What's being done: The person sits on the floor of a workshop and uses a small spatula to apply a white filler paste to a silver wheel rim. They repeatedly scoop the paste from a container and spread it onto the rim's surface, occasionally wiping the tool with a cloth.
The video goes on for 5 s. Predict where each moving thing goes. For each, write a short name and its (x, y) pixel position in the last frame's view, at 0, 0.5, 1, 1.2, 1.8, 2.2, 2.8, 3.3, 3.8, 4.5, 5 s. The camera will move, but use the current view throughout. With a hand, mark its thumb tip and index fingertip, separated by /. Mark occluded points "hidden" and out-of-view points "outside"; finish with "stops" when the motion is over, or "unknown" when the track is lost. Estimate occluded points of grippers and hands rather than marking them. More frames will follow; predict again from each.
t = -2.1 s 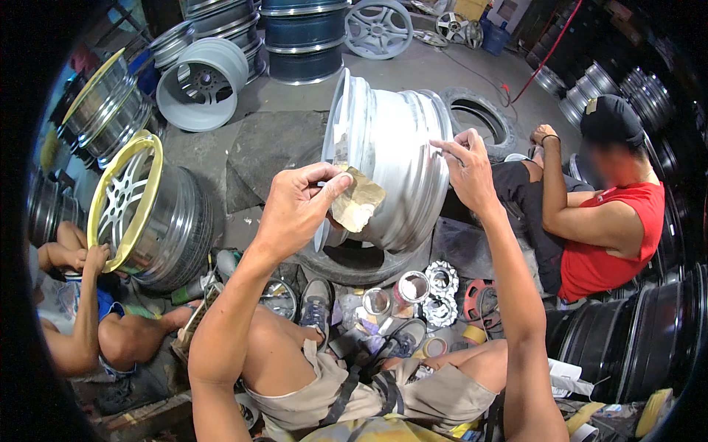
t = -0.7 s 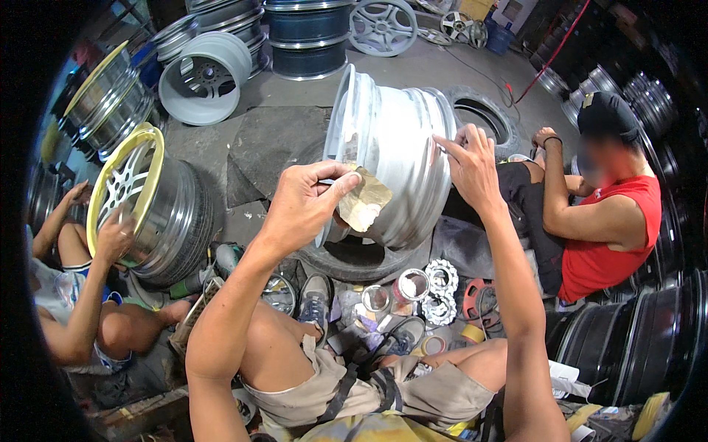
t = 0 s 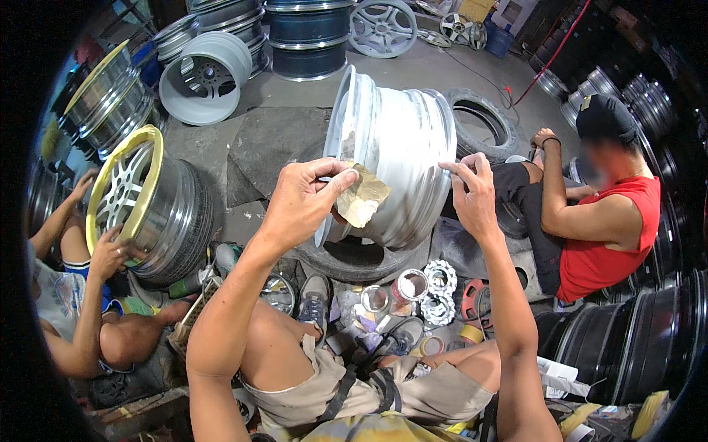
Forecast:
tan square filler palette: (362, 196) (362, 198) (361, 194) (360, 195) (354, 187) (353, 184) (349, 177) (350, 180) (349, 183) stops
small metal spatula: (348, 147) (349, 147) (346, 143) (346, 144) (336, 137) (335, 135) (326, 130) (327, 131) (328, 133) (329, 133) (334, 136)
left hand: (357, 178)/(359, 183) (356, 177)/(361, 179) (355, 176)/(357, 181) (353, 174)/(359, 179) (347, 166)/(351, 174) (348, 165)/(352, 171) (337, 157)/(342, 167) (339, 159)/(344, 169) (338, 163)/(345, 170) (341, 166)/(345, 172) (344, 167)/(349, 173)
right hand: (456, 180)/(445, 166) (450, 171)/(436, 160) (430, 154)/(414, 138) (420, 156)/(403, 140) (425, 160)/(409, 147) (408, 207)/(377, 190) (429, 160)/(411, 139) (428, 152)/(409, 135) (427, 155)/(412, 139) (425, 155)/(411, 141) (425, 158)/(409, 145)

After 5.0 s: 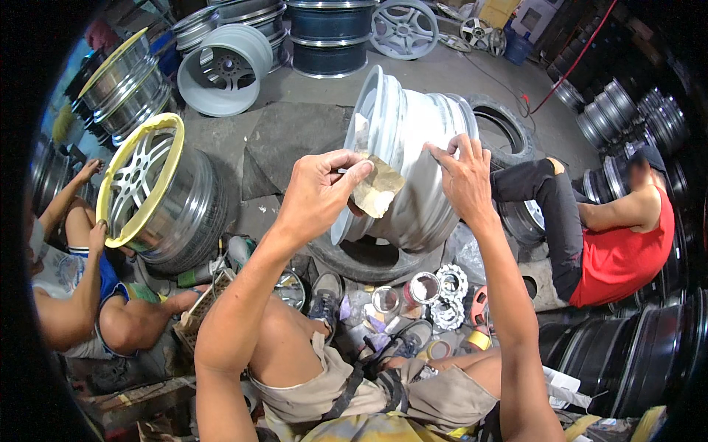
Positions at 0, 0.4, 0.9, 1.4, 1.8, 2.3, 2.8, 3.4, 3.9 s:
right hand: (447, 163)/(432, 148) (446, 170)/(428, 152) (444, 168)/(427, 148) (442, 161)/(425, 143) (472, 165)/(462, 149) (448, 174)/(431, 157) (447, 171)/(425, 150) (453, 160)/(434, 140) (451, 186)/(434, 166)

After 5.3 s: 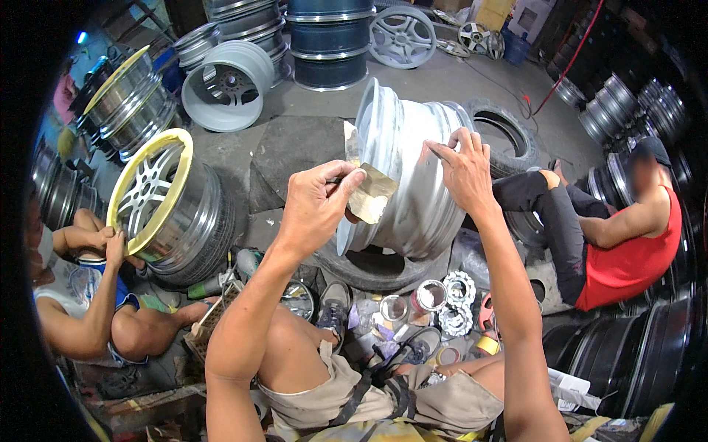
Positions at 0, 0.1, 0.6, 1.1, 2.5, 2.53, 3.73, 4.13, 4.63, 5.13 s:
right hand: (447, 160)/(432, 145) (448, 163)/(432, 147) (443, 167)/(425, 149) (441, 164)/(425, 148) (442, 159)/(427, 143) (443, 159)/(428, 143) (443, 162)/(427, 145) (440, 184)/(425, 166) (419, 224)/(389, 209) (451, 174)/(433, 155)

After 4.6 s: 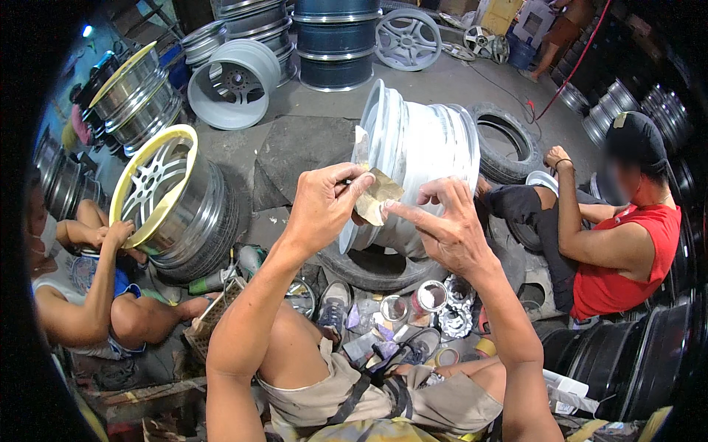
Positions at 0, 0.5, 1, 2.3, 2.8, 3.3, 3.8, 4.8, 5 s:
right hand: (421, 223)/(393, 208) (454, 175)/(437, 156) (448, 172)/(430, 156) (447, 168)/(434, 154) (444, 181)/(428, 164) (443, 183)/(425, 163) (449, 159)/(437, 145) (430, 216)/(407, 199) (453, 187)/(437, 168)

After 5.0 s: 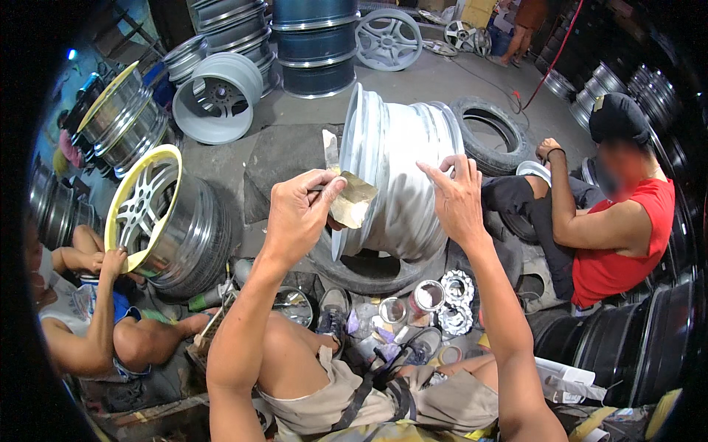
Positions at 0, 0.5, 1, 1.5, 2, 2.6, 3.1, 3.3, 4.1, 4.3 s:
tan square filler palette: (352, 200) (351, 200) (353, 201) (360, 202) (444, 307) (389, 296) (349, 306) stops
small metal spatula: (331, 151) (331, 152) (332, 153) (340, 153) (458, 253) (505, 266) (488, 287) (473, 301) (463, 327) (454, 332)
beige wiping cloth: hidden hidden hidden hidden hidden hidden hidden (338, 369) (361, 360) (362, 333)
left hand: (342, 183)/(343, 186) (344, 184)/(344, 186) (342, 185)/(341, 189) (351, 187)/(352, 191) (450, 282)/(448, 279) (384, 287)/(382, 282) (338, 313)/(331, 316) (341, 350)/(329, 349) (376, 353)/(366, 348) (377, 333)/(365, 329)
right hand: (439, 185)/(422, 167) (429, 183)/(411, 166) (433, 173)/(417, 158) (433, 195)/(418, 173) (459, 264)/(463, 231) (510, 268)/(521, 239) (476, 292)/(484, 265) (466, 300)/(470, 273) (452, 324)/(453, 293) (442, 331)/(441, 300)

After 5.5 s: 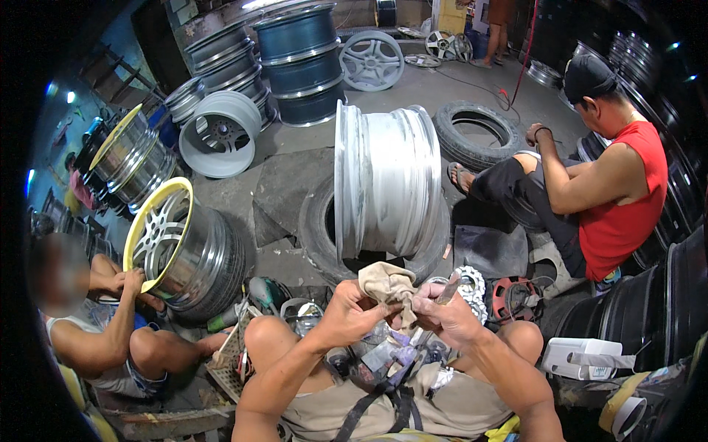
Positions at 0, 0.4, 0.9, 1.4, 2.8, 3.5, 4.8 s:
beige wiping cloth: (388, 288) (374, 267) (387, 285) (371, 288) (386, 344) (370, 344) (370, 344)
left hand: (397, 303)/(407, 291) (360, 276)/(370, 263) (396, 301)/(398, 284) (362, 281)/(368, 283) (387, 354)/(384, 352) (351, 271)/(342, 273) (325, 206)/(316, 230)
right hand: (415, 300)/(418, 308) (419, 290)/(412, 286) (413, 291)/(407, 295) (428, 292)/(424, 289) (412, 354)/(425, 348) (449, 241)/(452, 255) (421, 253)/(423, 254)

